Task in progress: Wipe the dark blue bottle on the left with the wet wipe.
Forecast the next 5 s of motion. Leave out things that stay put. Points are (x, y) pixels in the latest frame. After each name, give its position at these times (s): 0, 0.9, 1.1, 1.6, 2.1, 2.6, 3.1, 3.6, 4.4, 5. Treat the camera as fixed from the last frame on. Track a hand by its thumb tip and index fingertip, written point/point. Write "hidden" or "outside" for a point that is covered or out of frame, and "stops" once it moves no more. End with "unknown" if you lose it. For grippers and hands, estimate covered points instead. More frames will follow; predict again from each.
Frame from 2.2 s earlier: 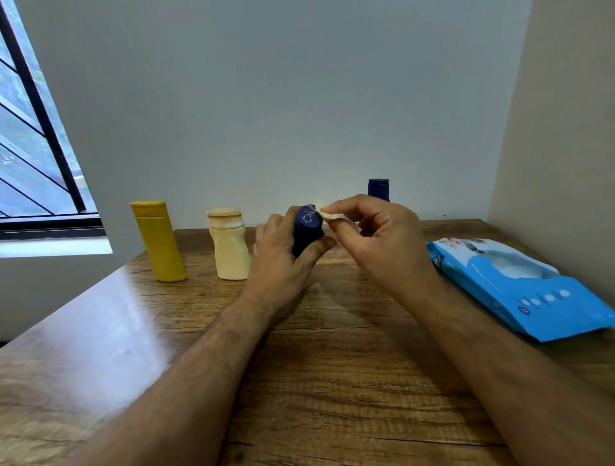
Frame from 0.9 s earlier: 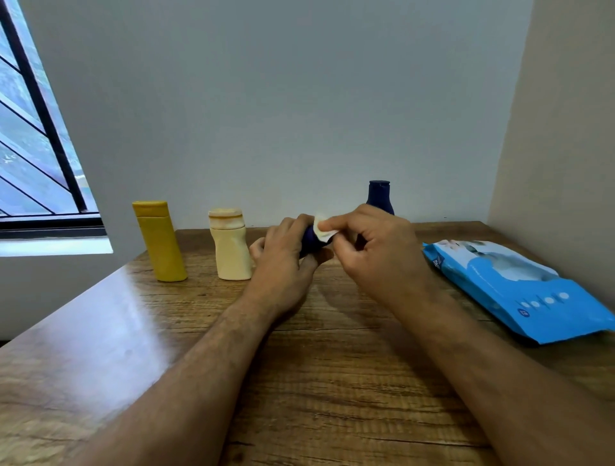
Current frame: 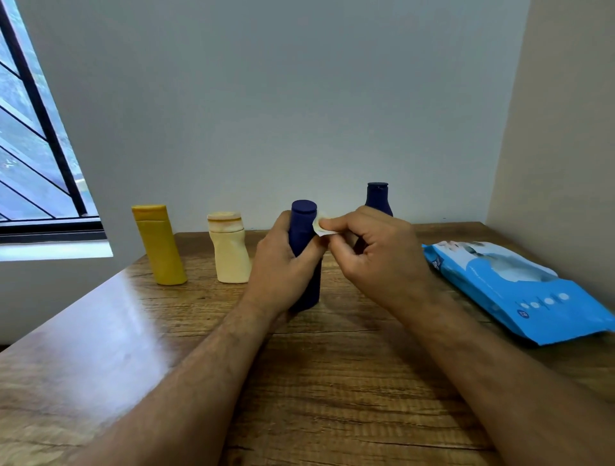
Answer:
dark blue bottle: (304, 248) (313, 233) (319, 233) (321, 245) (317, 254) (319, 251) (319, 253) (301, 249) (304, 236) (307, 233)
white wet wipe: (322, 226) (329, 206) (335, 204) (346, 210) (340, 214) (344, 211) (341, 226) (320, 253) (329, 250) (332, 251)
left hand: (329, 233)/(320, 229) (337, 252)/(310, 189) (339, 253)/(315, 192) (320, 245)/(334, 218) (351, 257)/(331, 208) (314, 228)/(330, 213) (318, 211)/(325, 221) (283, 220)/(295, 228) (314, 242)/(298, 211) (311, 258)/(296, 229)
right hand: (332, 230)/(324, 218) (341, 211)/(332, 191) (343, 210)/(337, 190) (352, 210)/(347, 196) (350, 216)/(341, 199) (350, 210)/(344, 197) (346, 218)/(339, 205) (318, 249)/(313, 249) (330, 247)/(321, 245) (330, 244)/(322, 241)

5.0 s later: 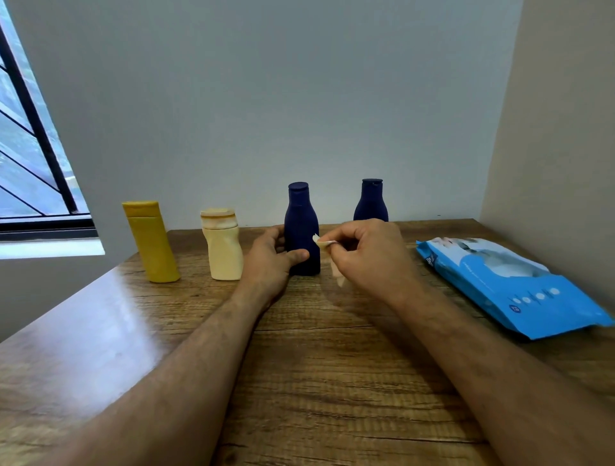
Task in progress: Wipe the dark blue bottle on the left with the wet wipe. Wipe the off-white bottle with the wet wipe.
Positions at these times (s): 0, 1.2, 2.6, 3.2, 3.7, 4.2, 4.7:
dark blue bottle: (302, 230) (280, 214) stops
off-white bottle: (223, 246) (223, 246) (241, 234) (223, 234) (238, 238) (232, 237) (232, 232)
white wet wipe: (327, 248) (313, 245) (264, 224) (260, 226) (267, 222) (254, 238) (247, 268)
left hand: (306, 255)/(291, 226) (272, 242)/(259, 220) (253, 215)/(289, 219) (255, 219)/(272, 216) (231, 198)/(283, 210) (233, 203)/(275, 210) (217, 201)/(264, 207)
right hand: (325, 241)/(317, 237) (308, 225)/(299, 224) (270, 225)/(262, 209) (269, 225)/(261, 211) (272, 222)/(267, 207) (260, 238)/(254, 227) (250, 261)/(242, 250)

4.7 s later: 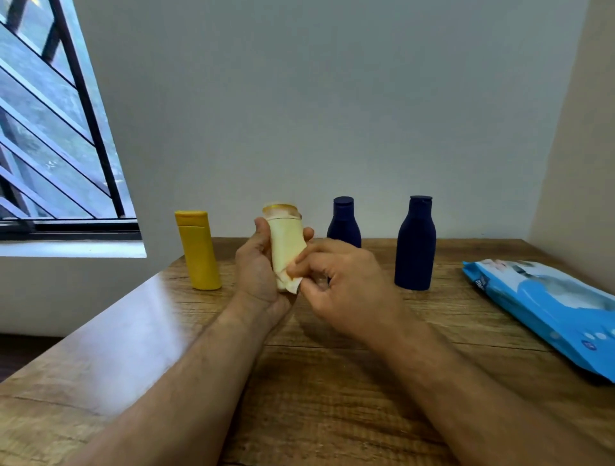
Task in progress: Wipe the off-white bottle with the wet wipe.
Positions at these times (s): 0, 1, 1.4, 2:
off-white bottle: (286, 247) (294, 258) (284, 252) (288, 250)
white wet wipe: (291, 282) (292, 260) (288, 292) (294, 267)
left hand: (262, 214)/(306, 220) (284, 221)/(318, 238) (268, 214)/(297, 236) (270, 225)/(298, 241)
right hand: (295, 275)/(286, 263) (300, 263)/(288, 244) (296, 291)/(281, 281) (298, 264)/(287, 250)

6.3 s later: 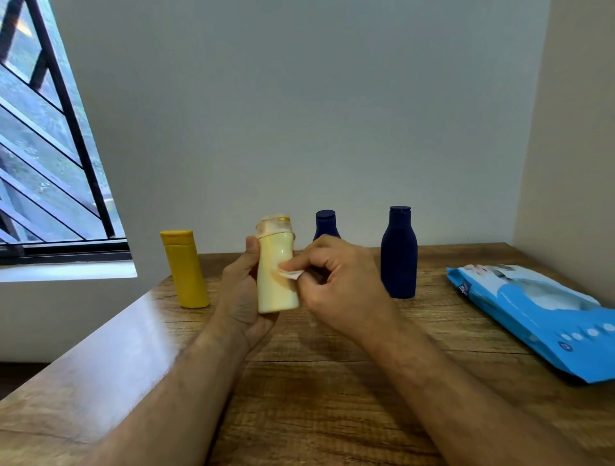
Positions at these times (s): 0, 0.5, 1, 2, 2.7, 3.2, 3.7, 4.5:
off-white bottle: (276, 265) (290, 273) (275, 261) (279, 264) (286, 266) stops
white wet wipe: (290, 273) (300, 248) (322, 241) (307, 258) (309, 248) (322, 227) (307, 246) (280, 259)
left hand: (263, 248)/(279, 246) (287, 256)/(307, 261) (300, 262)/(294, 241) (297, 280)/(295, 259) (303, 284)/(304, 259) (321, 279)/(302, 252) (303, 293)/(308, 271) (320, 279)/(301, 255)
right hand: (293, 271)/(281, 261) (307, 249)/(296, 238) (324, 225)/(319, 218) (307, 255)/(300, 252) (312, 245)/(303, 237) (326, 227)/(322, 216) (317, 245)/(299, 236) (285, 270)/(277, 254)

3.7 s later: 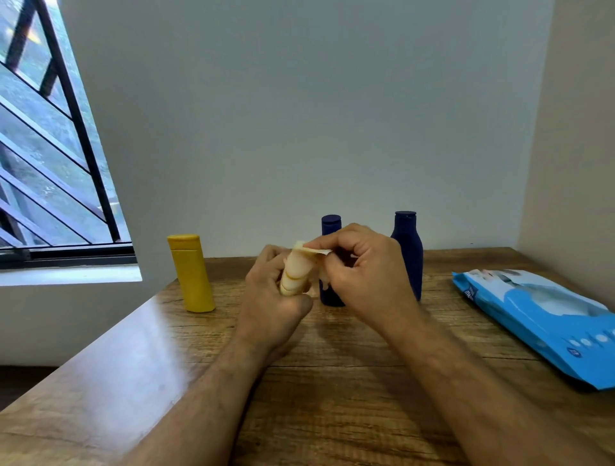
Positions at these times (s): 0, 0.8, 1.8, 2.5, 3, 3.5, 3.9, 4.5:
off-white bottle: (295, 274) (291, 271) (301, 283) (299, 288) (283, 263) (289, 262) (298, 256) (288, 268)
white wet wipe: (313, 252) (287, 264) (336, 237) (330, 249) (323, 257) (316, 256) (323, 247) (318, 260)
left hand: (309, 298)/(314, 276) (326, 284)/(307, 260) (308, 281)/(331, 259) (298, 293)/(326, 267) (271, 250)/(256, 222) (258, 259)/(284, 235) (295, 266)/(297, 223) (301, 278)/(290, 260)
right hand: (323, 250)/(306, 241) (292, 275)/(283, 259) (340, 231)/(336, 223) (337, 239)/(321, 225) (325, 246)/(317, 236) (317, 256)/(306, 244) (323, 248)/(314, 236) (321, 247)/(309, 240)

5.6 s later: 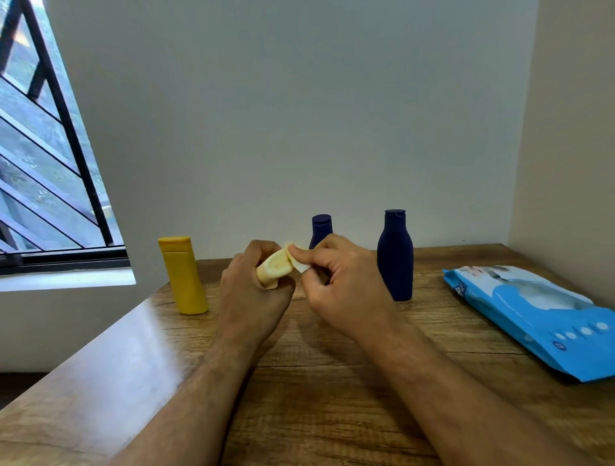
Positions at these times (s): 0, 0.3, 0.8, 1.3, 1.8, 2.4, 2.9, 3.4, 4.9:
off-white bottle: (275, 268) (272, 270) (278, 276) (283, 270) (279, 263) (289, 296) (282, 283) (275, 268) (256, 271)
white wet wipe: (298, 260) (280, 276) (292, 268) (307, 253) (276, 273) (298, 260) (317, 263) (309, 269) (302, 282)
left hand: (297, 274)/(284, 254) (300, 273)/(285, 256) (302, 277)/(292, 262) (304, 278)/(290, 256) (300, 265)/(286, 252) (304, 320)/(319, 297) (302, 283)/(301, 257) (249, 246)/(273, 239) (269, 289)/(239, 278)
right hand: (293, 263)/(288, 242) (280, 282)/(269, 261) (289, 267)/(284, 251) (309, 255)/(301, 234) (276, 281)/(266, 253) (316, 262)/(289, 248) (321, 247)/(301, 244) (311, 260)/(293, 246) (303, 270)/(290, 255)

